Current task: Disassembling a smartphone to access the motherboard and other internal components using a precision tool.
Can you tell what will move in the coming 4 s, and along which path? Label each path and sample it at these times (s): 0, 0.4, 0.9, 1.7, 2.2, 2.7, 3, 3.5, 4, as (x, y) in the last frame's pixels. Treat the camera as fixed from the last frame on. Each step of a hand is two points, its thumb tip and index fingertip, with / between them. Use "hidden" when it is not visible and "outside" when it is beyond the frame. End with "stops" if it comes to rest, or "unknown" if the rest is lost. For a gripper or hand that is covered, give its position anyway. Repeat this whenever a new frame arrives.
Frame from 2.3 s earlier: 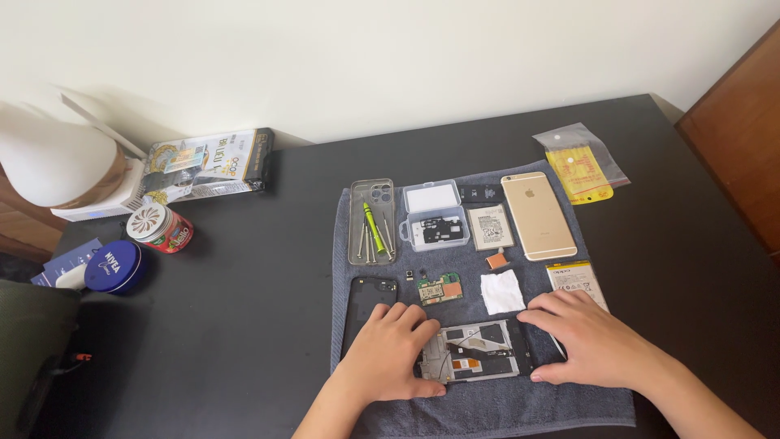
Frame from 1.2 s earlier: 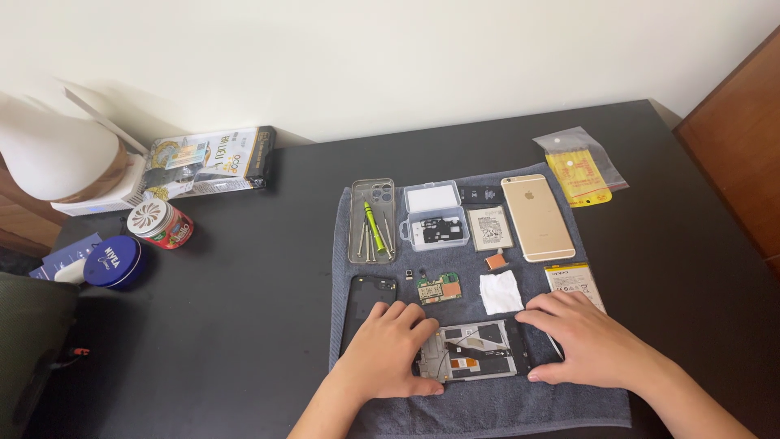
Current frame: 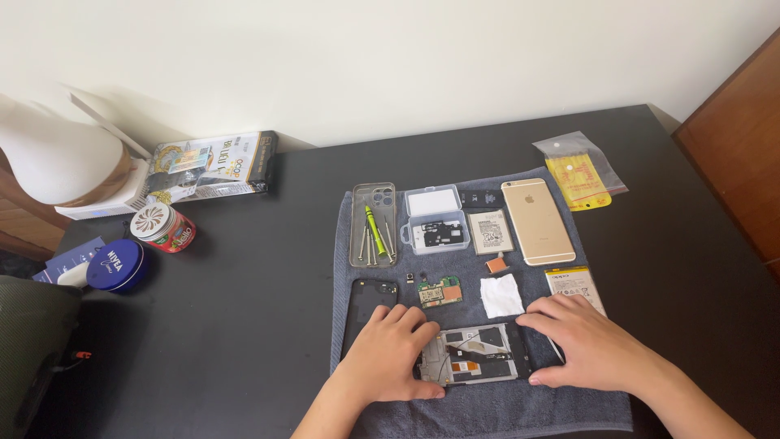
right hand: (532, 384)/(517, 327) (533, 384)/(517, 328) (533, 383)/(517, 327) (533, 383)/(517, 327) (533, 383)/(518, 327) (534, 383)/(518, 328) (530, 385)/(514, 324) (526, 385)/(510, 324) (526, 386)/(506, 352)

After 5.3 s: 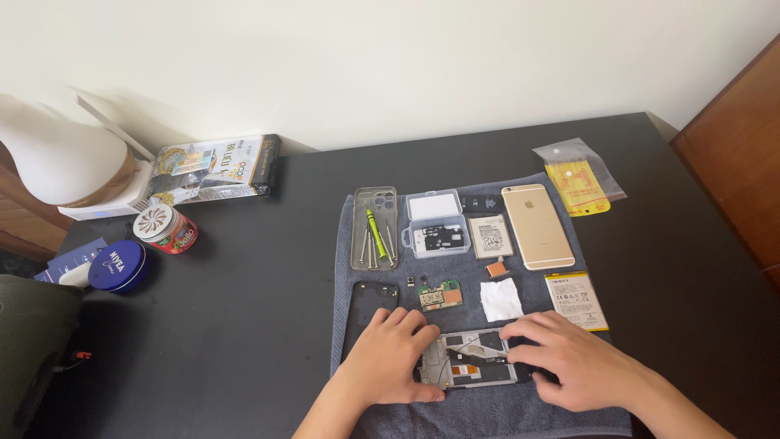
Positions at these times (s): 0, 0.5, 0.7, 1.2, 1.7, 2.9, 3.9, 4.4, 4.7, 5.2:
small black speaker cover: (519, 354) (519, 354) (519, 354) (519, 354) (519, 354) (519, 354) (519, 354) (519, 354) (519, 354) (514, 380)
left hand: (440, 400)/(433, 335) (440, 400)/(433, 335) (440, 400)/(433, 335) (441, 400)/(433, 335) (441, 401)/(433, 335) (441, 400)/(433, 336) (440, 400)/(433, 335) (440, 399)/(433, 335) (440, 399)/(433, 335) (425, 389)/(436, 326)
right hand: (535, 374)/(516, 367) (515, 378)/(516, 363) (517, 376)/(510, 359) (514, 373)/(505, 359) (521, 365)/(512, 372) (510, 356)/(512, 371) (525, 343)/(515, 343) (527, 348)/(522, 344) (527, 356)/(521, 350) (525, 372)/(507, 373)

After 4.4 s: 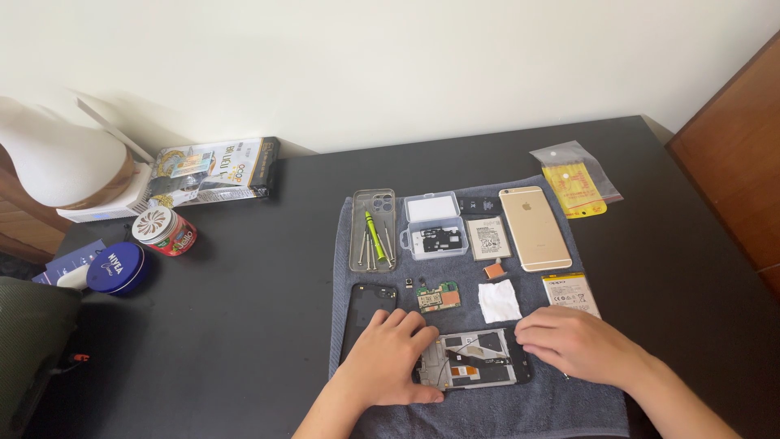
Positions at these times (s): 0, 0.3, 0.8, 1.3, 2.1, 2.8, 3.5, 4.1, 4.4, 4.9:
small black speaker cover: (518, 355) (518, 355) (513, 382) (509, 390) stops
left hand: (439, 401)/(432, 336) (439, 401)/(432, 336) (425, 390)/(435, 328) (415, 376)/(442, 329) (425, 383)/(441, 329) stops
right hand: (525, 350)/(521, 345) (526, 357)/(520, 351) (524, 373)/(506, 375) (519, 390)/(505, 386) (513, 385)/(504, 385) (515, 381)/(506, 382) (518, 378)/(524, 392) stops

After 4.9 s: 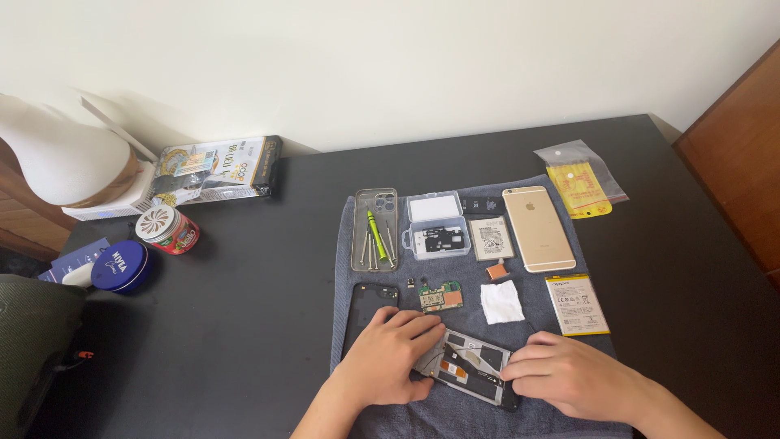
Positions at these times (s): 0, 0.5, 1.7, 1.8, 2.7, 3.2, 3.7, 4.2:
small black speaker cover: (509, 393) (510, 395) (519, 385) (524, 385) (547, 335) (531, 319) (523, 337) (517, 323)
left hand: (429, 385)/(444, 330) (427, 385)/(443, 331) (427, 385)/(443, 331) (427, 385)/(443, 331) (437, 400)/(442, 337) (440, 407)/(438, 345) stops
right hand: (524, 378)/(526, 394) (517, 385)/(517, 392) (527, 381)/(525, 394) (529, 380)/(531, 395) (544, 343)/(539, 334) (551, 332)/(539, 323) (539, 341)/(533, 336) (538, 339)/(532, 323)

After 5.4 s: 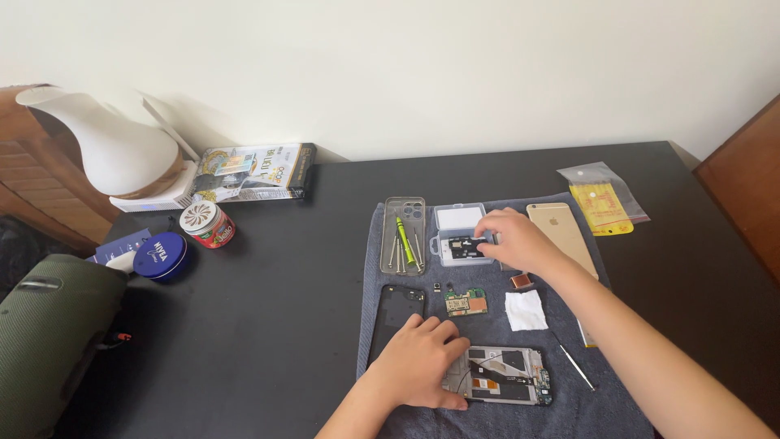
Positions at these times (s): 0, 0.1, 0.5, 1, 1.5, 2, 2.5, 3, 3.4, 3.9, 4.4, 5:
left hand: (463, 408)/(462, 347) (463, 410)/(462, 347) (466, 406)/(463, 344) (463, 409)/(462, 345) (459, 408)/(462, 344) (452, 393)/(465, 344) (452, 368)/(453, 346) (448, 338)/(447, 342) (449, 336)/(451, 339) (447, 341)/(440, 335) stops
right hand: (482, 246)/(478, 243) (487, 247)/(483, 245) (536, 370)/(520, 346) (552, 413)/(522, 349) (560, 401)/(528, 342) (554, 398)/(543, 383) (535, 435)/(541, 416) (514, 425)/(527, 403) (512, 425)/(525, 401) (527, 366)/(526, 363) stops

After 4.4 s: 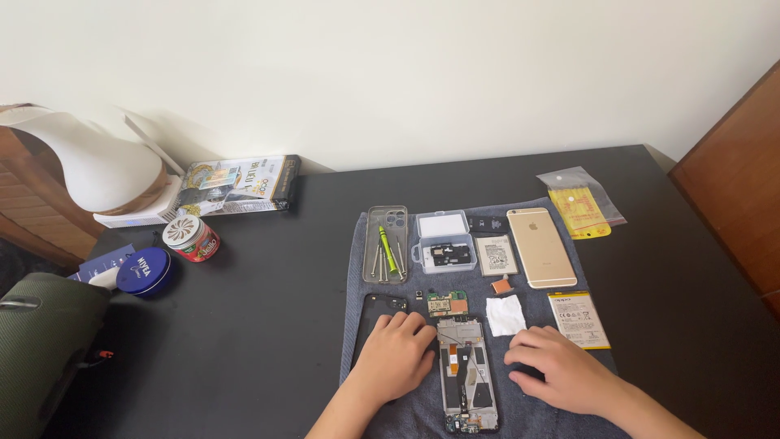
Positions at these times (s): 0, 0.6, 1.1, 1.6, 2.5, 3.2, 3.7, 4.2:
left hand: (430, 350)/(425, 340) (431, 350)/(425, 341) (431, 351)/(425, 340) (429, 349)/(424, 339) (425, 335)/(431, 333) (434, 333)/(429, 332) stops
right hand: (513, 377)/(510, 372) (513, 376)/(508, 368) (513, 375)/(507, 368) (512, 373)/(509, 368) (504, 355)/(505, 359) (493, 349)/(503, 351) stops

